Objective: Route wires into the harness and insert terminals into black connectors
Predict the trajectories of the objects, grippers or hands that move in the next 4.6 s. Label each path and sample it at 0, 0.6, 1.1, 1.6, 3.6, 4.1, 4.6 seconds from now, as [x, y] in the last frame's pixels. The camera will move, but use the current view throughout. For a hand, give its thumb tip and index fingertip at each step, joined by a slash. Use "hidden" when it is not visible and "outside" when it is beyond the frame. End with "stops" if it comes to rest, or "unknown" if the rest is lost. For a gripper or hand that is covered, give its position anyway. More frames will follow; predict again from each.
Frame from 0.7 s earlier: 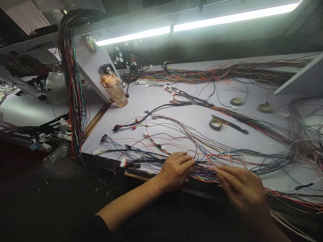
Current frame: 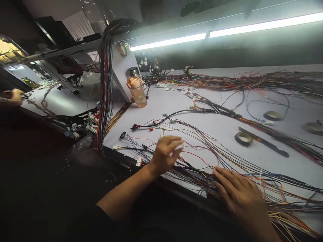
black connector on black taped cable: [135, 127] [133, 127] [133, 126] [130, 115] hidden hidden hidden
left hand: [181, 150]/[184, 142] [136, 132]/[137, 125] [135, 130]/[135, 124] [133, 122]/[133, 113] unknown
right hand: [219, 184]/[214, 171] [218, 185]/[212, 171] [218, 184]/[212, 172] [219, 186]/[213, 172] [215, 177]/[214, 168] [214, 179]/[215, 167] [243, 202]/[239, 184]

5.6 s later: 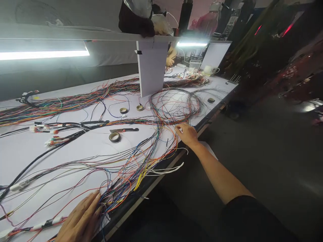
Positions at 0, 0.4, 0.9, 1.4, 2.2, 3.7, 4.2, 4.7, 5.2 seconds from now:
thin dark wire with metal terminal: [168, 124] [169, 122] [168, 119] [160, 118] [129, 111] outside outside outside [80, 215]
left hand: [95, 220]/[106, 203] [97, 216]/[101, 197] [96, 215]/[101, 199] [95, 216]/[100, 201] [98, 216]/[99, 202] outside/[94, 230] outside/[86, 239] outside/[114, 239] [97, 239]/[107, 222]
right hand: [176, 128]/[175, 128] [171, 121]/[171, 123] [169, 117]/[170, 120] [159, 120]/[162, 122] [132, 112]/[134, 109] [101, 235]/outside [99, 233]/[81, 225] [90, 221]/[92, 219] [101, 165]/[106, 160]

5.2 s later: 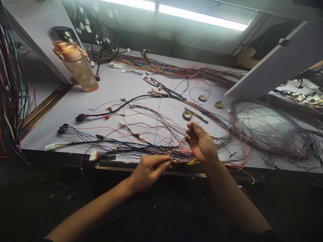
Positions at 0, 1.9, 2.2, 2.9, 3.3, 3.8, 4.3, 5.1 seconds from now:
black connector on black taped cable: [81, 118] [81, 118] [81, 118] [77, 119] [81, 117] [87, 115] [83, 119] [81, 115]
thin dark wire with metal terminal: [180, 145] [176, 113] [180, 112] [192, 111] [132, 116] [119, 120] [120, 125] [121, 126]
left hand: [170, 164]/[174, 161] [174, 120]/[177, 117] [157, 146]/[162, 137] [85, 123]/[85, 116] [82, 121]/[80, 112] [79, 116]/[82, 110] [73, 114]/[80, 114] [74, 108]/[76, 107]

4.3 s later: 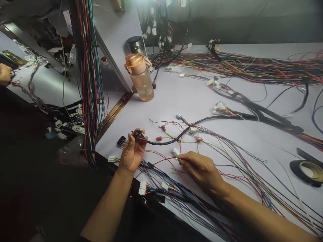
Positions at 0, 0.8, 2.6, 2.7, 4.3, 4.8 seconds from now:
black connector on black taped cable: [138, 135] [136, 126] stops
black connector with loose blue and black wires: [122, 141] hidden [70, 188] [72, 185] hidden [87, 171]
thin dark wire with metal terminal: [177, 157] [178, 159] hidden outside [249, 132] [232, 144]
left hand: [132, 132]/[137, 131] [132, 122]/[134, 118] [72, 206]/[66, 180] [71, 202]/[62, 181] unknown

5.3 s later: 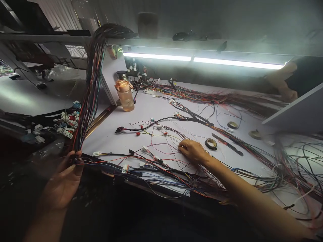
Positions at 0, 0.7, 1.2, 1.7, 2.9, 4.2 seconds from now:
black connector with loose blue and black wires: [76, 160] [74, 160] [75, 160] [75, 160] [97, 134] [106, 134]
thin dark wire with metal terminal: [179, 147] [226, 123] [214, 125] [169, 132] [185, 138] [155, 135]
left hand: [73, 166]/[72, 153] [73, 166]/[72, 155] [73, 166]/[73, 154] [73, 167]/[72, 155] [98, 137]/[94, 132] [106, 136]/[105, 132]
right hand: [180, 148]/[179, 147] [226, 124]/[226, 121] [215, 126]/[214, 121] [171, 136]/[171, 130] [185, 140]/[183, 136] [157, 138]/[154, 137]

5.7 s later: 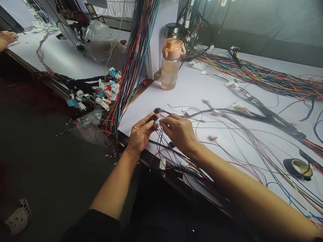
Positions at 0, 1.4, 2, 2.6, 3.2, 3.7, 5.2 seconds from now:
right hand: [161, 121]/[160, 126] [162, 123]/[162, 127] [168, 124]/[166, 129] [166, 126]/[165, 131] [165, 125]/[164, 130] stops

